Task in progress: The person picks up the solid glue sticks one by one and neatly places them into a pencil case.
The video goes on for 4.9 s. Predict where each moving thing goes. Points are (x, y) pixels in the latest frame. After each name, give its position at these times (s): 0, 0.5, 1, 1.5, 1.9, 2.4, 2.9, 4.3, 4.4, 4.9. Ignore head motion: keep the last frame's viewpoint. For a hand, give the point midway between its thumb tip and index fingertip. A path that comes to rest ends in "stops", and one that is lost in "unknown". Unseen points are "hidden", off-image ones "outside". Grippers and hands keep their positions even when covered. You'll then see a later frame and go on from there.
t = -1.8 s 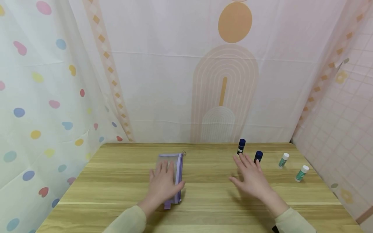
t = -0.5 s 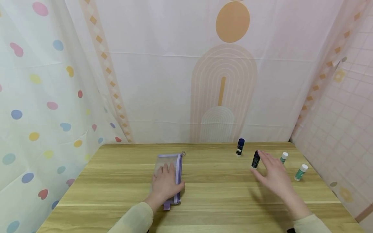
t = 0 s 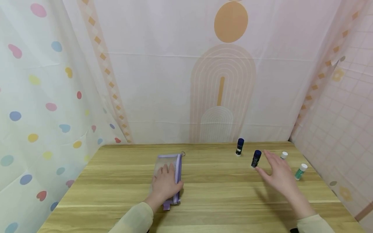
dark blue glue stick: (256, 159) (256, 159) (256, 159) (256, 159) (256, 159) (257, 160) (256, 161) (240, 160) (238, 161) (226, 162)
right hand: (251, 159) (253, 158) (254, 156) (252, 155) (250, 154) (248, 154) (248, 154) (234, 152) (231, 152) (220, 153)

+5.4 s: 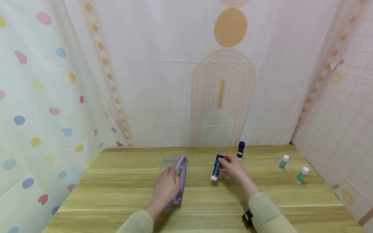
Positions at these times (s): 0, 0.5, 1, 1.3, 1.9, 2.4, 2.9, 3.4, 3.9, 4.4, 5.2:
dark blue glue stick: (217, 168) (205, 171) (195, 173) (189, 174) (185, 176) (183, 175) (183, 175) hidden hidden hidden hidden
right hand: (210, 158) (199, 161) (188, 163) (183, 164) (178, 166) (176, 166) (176, 166) (177, 165) (181, 164) (190, 161) (203, 158)

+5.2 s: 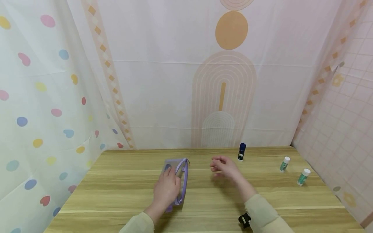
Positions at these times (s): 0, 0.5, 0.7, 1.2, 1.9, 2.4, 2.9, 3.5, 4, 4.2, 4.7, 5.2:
right hand: (204, 159) (213, 156) (216, 155) (225, 152) (238, 148) (241, 146) (243, 145) (240, 146) (237, 147) (236, 147) stops

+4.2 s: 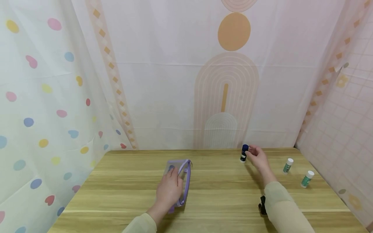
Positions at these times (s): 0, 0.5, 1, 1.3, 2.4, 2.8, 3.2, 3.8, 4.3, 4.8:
dark blue glue stick: (244, 153) (244, 153) (244, 154) (243, 154) (235, 158) (228, 158) (222, 160) (212, 166) (203, 169) (193, 172)
right hand: (239, 149) (237, 148) (236, 149) (236, 149) (228, 151) (222, 151) (216, 152) (205, 157) (196, 160) (186, 163)

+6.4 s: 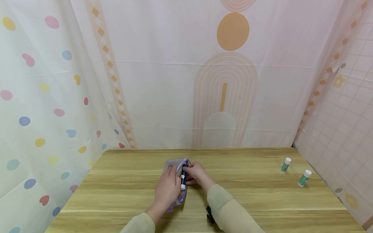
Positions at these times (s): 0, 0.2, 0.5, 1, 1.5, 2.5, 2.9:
right hand: (176, 168) (176, 169) (176, 169) (177, 169) (180, 167) (191, 166) unknown

